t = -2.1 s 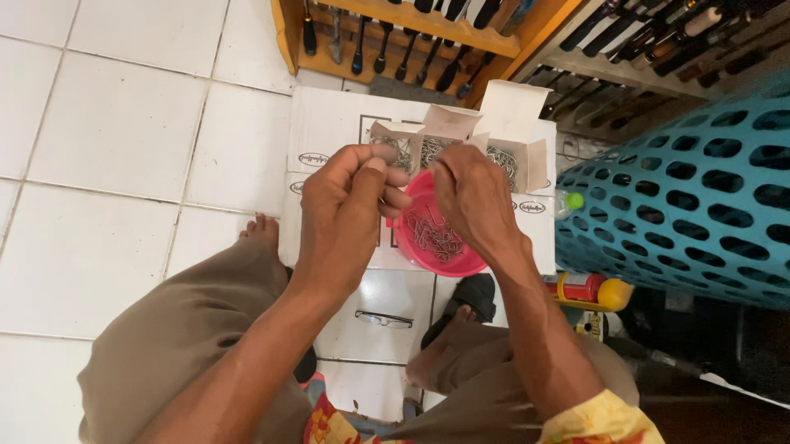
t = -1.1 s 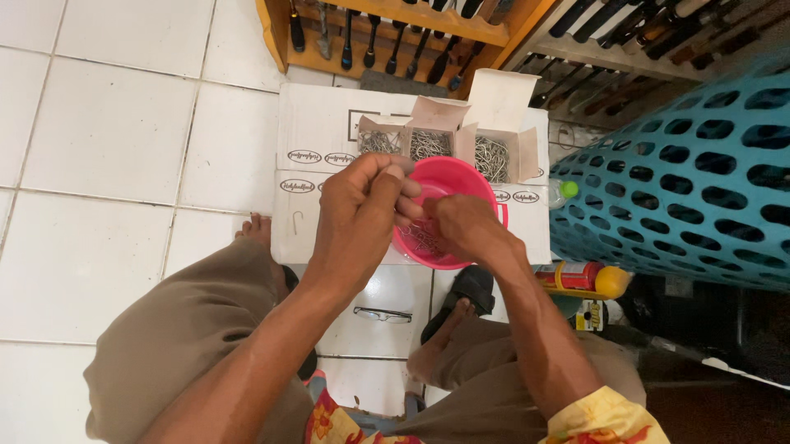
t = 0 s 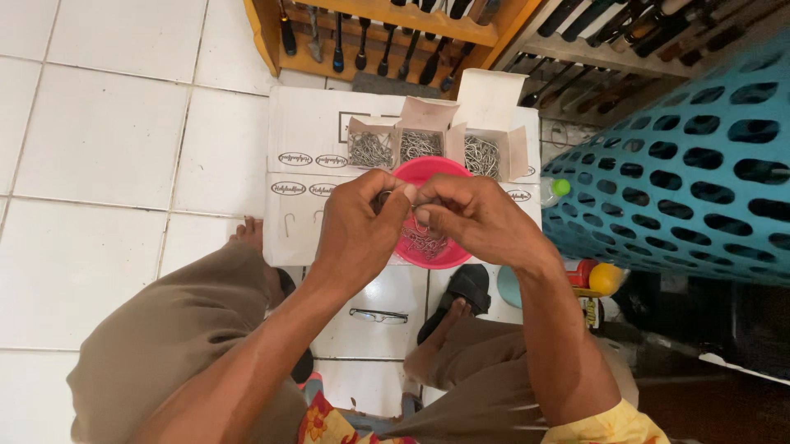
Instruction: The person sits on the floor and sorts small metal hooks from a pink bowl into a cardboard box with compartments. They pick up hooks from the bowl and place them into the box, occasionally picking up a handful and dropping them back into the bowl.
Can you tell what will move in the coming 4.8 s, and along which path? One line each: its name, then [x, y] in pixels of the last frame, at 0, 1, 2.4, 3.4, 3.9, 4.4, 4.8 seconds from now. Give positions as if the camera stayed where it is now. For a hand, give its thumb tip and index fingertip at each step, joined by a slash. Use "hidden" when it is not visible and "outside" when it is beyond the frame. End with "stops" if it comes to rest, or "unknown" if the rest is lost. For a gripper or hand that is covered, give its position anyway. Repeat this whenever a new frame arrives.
bunch of small metal hooks: [384, 197] [380, 198] [378, 200] [376, 201] [373, 199] [365, 188] [364, 179]
small metal fishing hook: [416, 205] [412, 187] hidden hidden hidden [404, 189] [419, 193]
left hand: [403, 191]/[412, 203] [399, 192]/[412, 202] [395, 195]/[409, 207] [392, 191]/[404, 200] [394, 185]/[406, 195] [391, 178]/[406, 190] [402, 186]/[420, 199]
right hand: [418, 215]/[410, 213] [415, 200]/[404, 194] [409, 200]/[396, 203] [401, 198]/[390, 208] [404, 195]/[390, 207] [401, 194]/[396, 191] [424, 200]/[419, 198]

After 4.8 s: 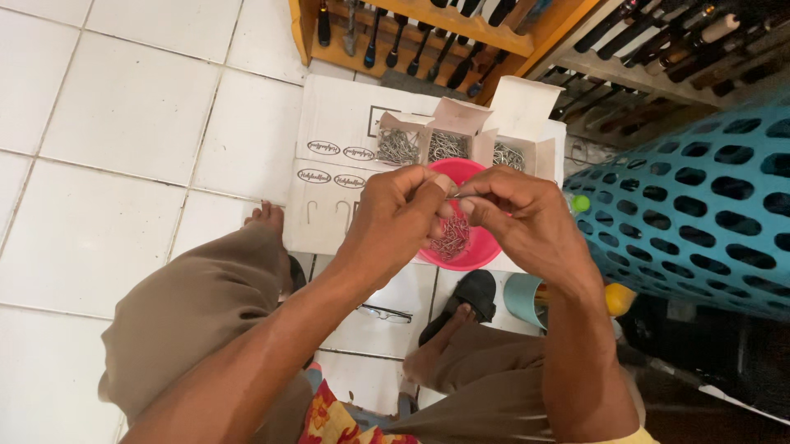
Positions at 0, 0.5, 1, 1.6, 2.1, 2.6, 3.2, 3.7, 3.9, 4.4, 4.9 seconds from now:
bunch of small metal hooks: [403, 173] [402, 162] [401, 151] [388, 149] [375, 146] [391, 147] [413, 166] hidden hidden hidden hidden
small metal fishing hook: hidden hidden hidden hidden hidden hidden hidden [489, 219] [484, 209] stops
left hand: [440, 184]/[455, 199] [446, 189]/[461, 198] [407, 159]/[432, 147] [381, 144]/[409, 132] [390, 146]/[418, 131] [404, 150]/[435, 134] [431, 167]/[462, 159] [468, 191]/[475, 203] [465, 203]/[476, 207] [468, 207]/[467, 213] [453, 199]/[460, 204]
right hand: [460, 200]/[455, 198] [481, 206]/[472, 205] [485, 172]/[481, 165] [480, 142]/[475, 130] [437, 237]/[444, 219] [432, 229]/[432, 219] [453, 206]/[445, 214] [499, 211]/[493, 201] [498, 202]/[494, 191] [490, 212]/[482, 202] [480, 217]/[475, 211]

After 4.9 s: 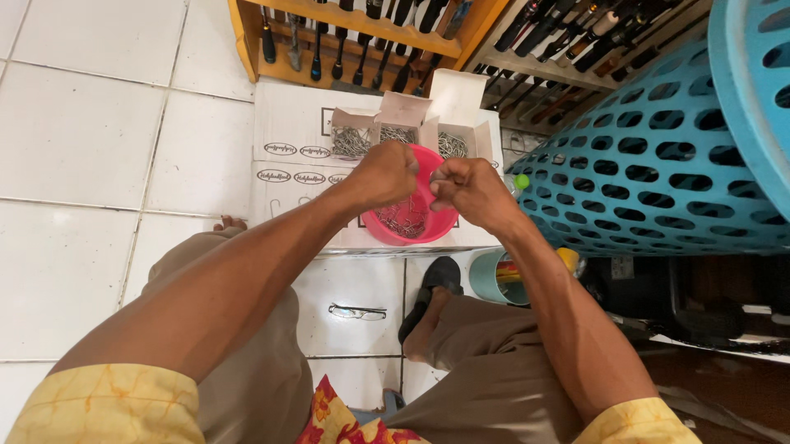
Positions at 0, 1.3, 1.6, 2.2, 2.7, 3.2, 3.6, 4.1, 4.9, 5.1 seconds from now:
small metal fishing hook: hidden hidden hidden hidden hidden [412, 184] [413, 178] [412, 173] [416, 167] hidden
left hand: [407, 178]/[414, 183] [343, 144]/[346, 151] [373, 162]/[359, 169] [362, 179]/[353, 175] [366, 168]/[354, 170] [383, 177]/[385, 183] [405, 188]/[404, 190] [408, 182]/[409, 190] [405, 168]/[404, 179] [393, 129]/[399, 138]
right hand: [432, 189]/[428, 184] [389, 160]/[389, 165] [403, 203]/[410, 204] [383, 204]/[393, 210] [387, 210]/[382, 208] [417, 176]/[410, 170] [420, 172]/[415, 165] [415, 176]/[410, 169] [417, 177]/[415, 176] [422, 164]/[420, 163]

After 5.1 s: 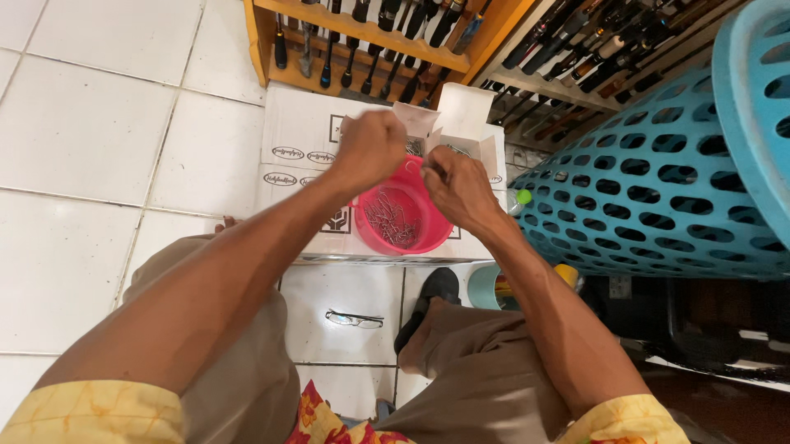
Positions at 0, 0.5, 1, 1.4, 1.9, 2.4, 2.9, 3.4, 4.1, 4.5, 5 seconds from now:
small metal fishing hook: hidden hidden hidden hidden hidden [418, 157] [404, 148] hidden hidden hidden hidden
left hand: [400, 138]/[406, 147] [340, 112]/[352, 109] [356, 126]/[368, 124] [361, 132]/[373, 131] [375, 152]/[383, 154] [404, 163]/[403, 177] [398, 144]/[393, 161] [356, 124]/[355, 140] [375, 141]/[372, 155] [386, 147]/[381, 159] [385, 151]/[382, 164]
right hand: [428, 173]/[425, 172] [390, 139]/[387, 137] [393, 194]/[388, 196] [387, 202]/[391, 202] [412, 207]/[406, 209] [429, 156]/[421, 152] [412, 154]/[408, 153] [392, 141]/[391, 143] [411, 193]/[413, 197] [394, 205]/[393, 200] [400, 205]/[404, 202]

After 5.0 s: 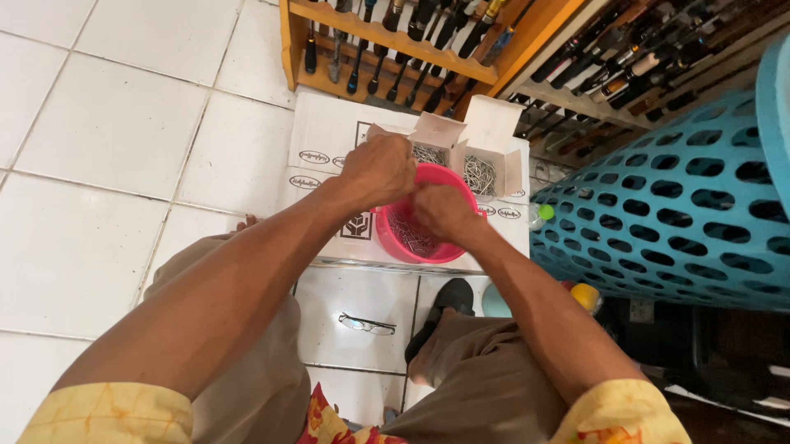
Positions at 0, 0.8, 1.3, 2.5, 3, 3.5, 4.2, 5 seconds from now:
left hand: [410, 160]/[406, 173] [413, 173]/[403, 182] [416, 164]/[414, 179] [411, 152]/[419, 152] [378, 122]/[388, 129] [379, 123]/[388, 133] [398, 143]/[406, 149] [408, 168]/[412, 181]
right hand: [420, 214]/[424, 210] [411, 211]/[417, 213] [422, 185]/[421, 174] [419, 176]/[418, 182] [414, 160]/[420, 163] [403, 153]/[406, 156] [421, 221]/[423, 224] [445, 209]/[434, 206]

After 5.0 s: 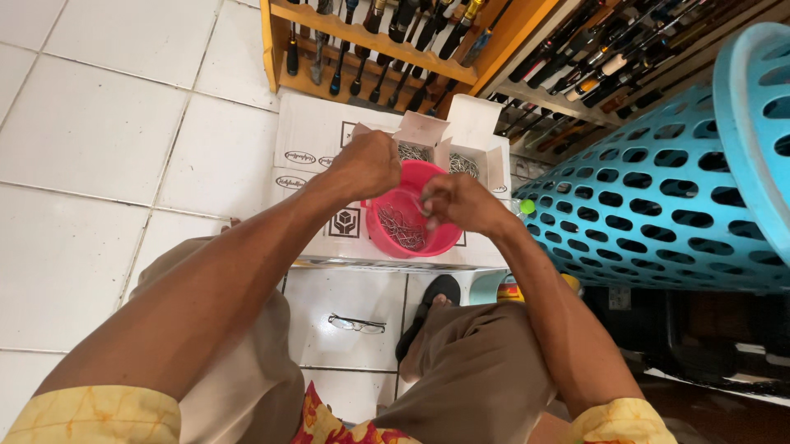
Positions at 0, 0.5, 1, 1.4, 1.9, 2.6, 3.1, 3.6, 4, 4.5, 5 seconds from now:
small metal fishing hook: [426, 206] [433, 186] [439, 192] [444, 196] hidden hidden hidden hidden hidden hidden hidden
left hand: [393, 165]/[398, 178] [426, 192]/[425, 201] [424, 203]/[418, 210] [439, 173]/[438, 194] [435, 163]/[435, 179] [357, 123]/[356, 137] [368, 151]/[363, 159] [376, 179]/[371, 185] [383, 185]/[376, 186] [401, 183]/[398, 195] [404, 174]/[403, 181]
right hand: [431, 205]/[420, 203] [432, 196]/[430, 191] [441, 199]/[433, 197] [443, 206]/[443, 202] [423, 191]/[427, 191] [392, 152]/[392, 154] [392, 168]/[396, 174] [393, 206]/[395, 207] [396, 213]/[396, 205] [408, 179]/[404, 174] [412, 170]/[414, 166]

